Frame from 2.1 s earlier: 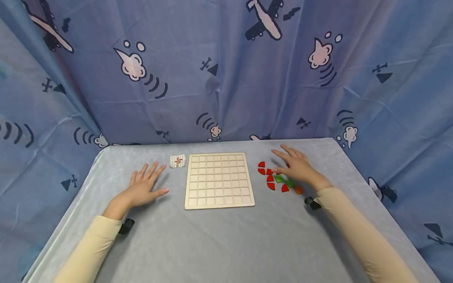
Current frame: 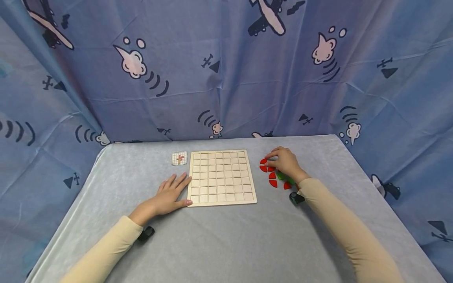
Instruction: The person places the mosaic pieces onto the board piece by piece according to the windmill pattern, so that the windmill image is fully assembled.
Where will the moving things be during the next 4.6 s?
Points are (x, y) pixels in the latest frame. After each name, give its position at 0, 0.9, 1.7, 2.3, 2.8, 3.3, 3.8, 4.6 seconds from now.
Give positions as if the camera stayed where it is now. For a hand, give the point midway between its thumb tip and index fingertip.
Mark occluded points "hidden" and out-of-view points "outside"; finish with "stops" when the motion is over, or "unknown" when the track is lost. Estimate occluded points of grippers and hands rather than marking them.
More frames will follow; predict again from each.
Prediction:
red quarter-circle mosaic piece: (264, 161) (256, 159) (230, 158) (221, 160) stops
right hand: (273, 161) (265, 158) (238, 157) (229, 158) stops

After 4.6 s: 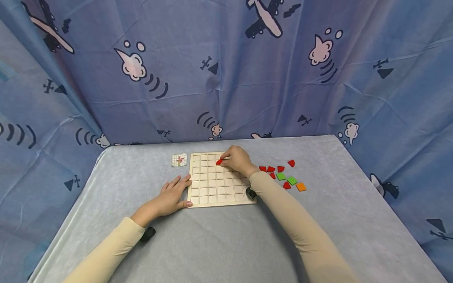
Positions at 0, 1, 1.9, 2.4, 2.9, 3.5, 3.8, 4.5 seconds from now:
right hand: (228, 161) (245, 158) (272, 165) stops

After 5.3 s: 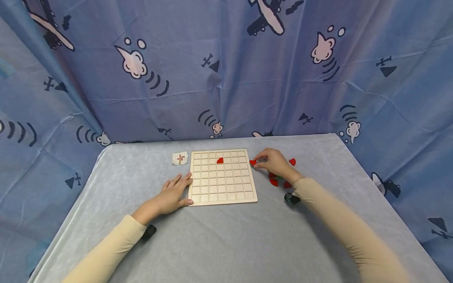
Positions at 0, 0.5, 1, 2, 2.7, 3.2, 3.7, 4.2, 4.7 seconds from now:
red quarter-circle mosaic piece: (253, 163) (238, 163) (226, 166) (221, 167) stops
right hand: (261, 163) (246, 163) (234, 165) stops

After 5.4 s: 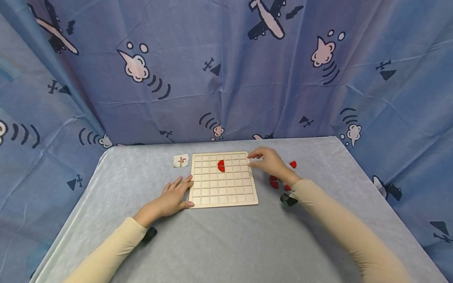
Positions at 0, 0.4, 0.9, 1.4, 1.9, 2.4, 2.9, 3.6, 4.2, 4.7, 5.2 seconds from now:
red quarter-circle mosaic piece: (275, 185) (275, 185) (275, 185) (275, 185) (275, 185) (275, 185) (274, 185) (270, 184) (263, 176) (249, 173) (235, 169)
right hand: (255, 161) (272, 166) (279, 177) (282, 181) (281, 182) (281, 183) (280, 183) (277, 183) (270, 176) (257, 172) (244, 168)

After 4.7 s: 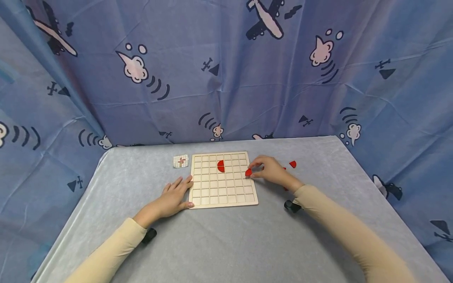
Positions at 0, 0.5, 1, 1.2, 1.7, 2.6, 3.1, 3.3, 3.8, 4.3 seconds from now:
red quarter-circle mosaic piece: (248, 173) (235, 169) (230, 168) stops
right hand: (256, 172) (243, 168) (239, 167) stops

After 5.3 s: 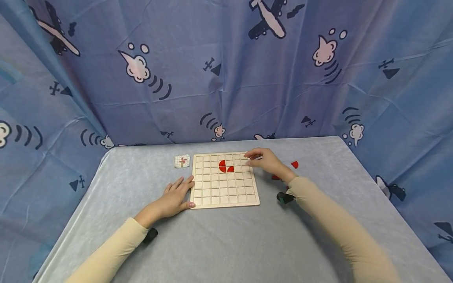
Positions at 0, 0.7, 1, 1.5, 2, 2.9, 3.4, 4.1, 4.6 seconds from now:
red quarter-circle mosaic piece: (295, 164) (295, 164) (295, 164) (295, 164) (295, 163) (295, 164) (296, 164) (279, 161) (260, 164)
right hand: (253, 160) (281, 166) (285, 171) (291, 167) (299, 163) (303, 163) (303, 163) (286, 161) (266, 163)

